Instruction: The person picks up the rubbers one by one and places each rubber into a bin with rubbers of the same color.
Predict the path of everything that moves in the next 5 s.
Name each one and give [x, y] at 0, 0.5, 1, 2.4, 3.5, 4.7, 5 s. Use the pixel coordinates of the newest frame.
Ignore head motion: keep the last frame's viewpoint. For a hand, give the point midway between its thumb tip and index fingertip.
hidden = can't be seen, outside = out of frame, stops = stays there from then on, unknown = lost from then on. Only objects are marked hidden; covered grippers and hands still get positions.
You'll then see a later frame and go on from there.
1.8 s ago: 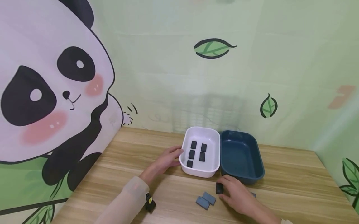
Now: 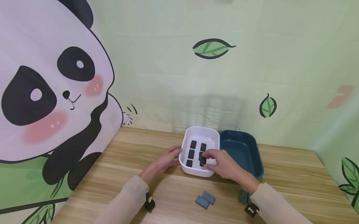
right hand: [200, 158] [196, 160] [197, 161] [196, 158] [252, 144] [250, 148] [250, 148]

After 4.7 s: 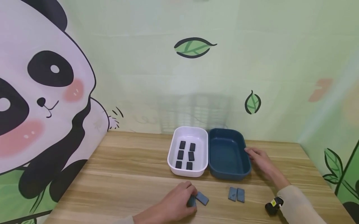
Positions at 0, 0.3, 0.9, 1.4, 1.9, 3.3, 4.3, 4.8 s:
blue-grey rubber: [191, 201] [192, 202] [191, 200] [203, 179] [217, 146] [218, 140] [221, 141] [220, 143]
left hand: [193, 195] [191, 197] [191, 194] [201, 174] [214, 144] [216, 137] [217, 139] [217, 141]

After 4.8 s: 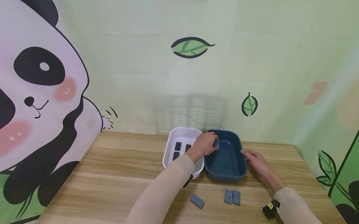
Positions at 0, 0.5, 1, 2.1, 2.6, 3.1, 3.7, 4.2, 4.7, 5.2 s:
left hand: [213, 142] [213, 144] [212, 146] [215, 143] [215, 154] [204, 176] [193, 195] [193, 196] [200, 195] [203, 194]

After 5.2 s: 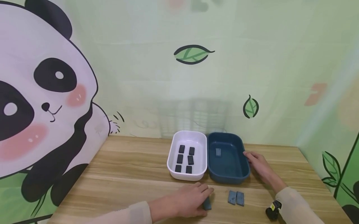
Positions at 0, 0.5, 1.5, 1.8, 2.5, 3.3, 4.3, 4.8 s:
blue-grey rubber: [207, 203] [207, 203] [208, 204] [212, 205] [222, 184] [225, 169] [226, 145] [228, 149]
left hand: [206, 195] [205, 196] [206, 196] [211, 195] [219, 178] [221, 164] [223, 142] [224, 147]

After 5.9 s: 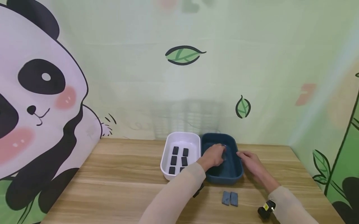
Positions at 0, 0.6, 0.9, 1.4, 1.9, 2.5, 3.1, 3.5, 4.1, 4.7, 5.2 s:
blue-grey rubber: [226, 198] [226, 198] [226, 198] [226, 198] [226, 198] [226, 198] [226, 198] [226, 198] [226, 197] [226, 202] [222, 172]
left hand: [219, 152] [218, 149] [217, 143] [217, 146] [218, 150] [219, 149] [223, 160] [223, 190] [223, 192] [223, 196] [220, 168]

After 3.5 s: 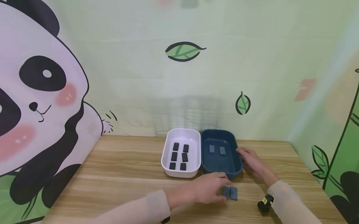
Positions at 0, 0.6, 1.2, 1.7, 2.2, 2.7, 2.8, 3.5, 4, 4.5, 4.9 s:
blue-grey rubber: [226, 192] [226, 193] [226, 197] [222, 168] [215, 153] [213, 155] [213, 155] [214, 160] stops
left hand: [223, 185] [222, 188] [223, 191] [220, 164] [213, 149] [211, 151] [211, 152] [211, 155] stops

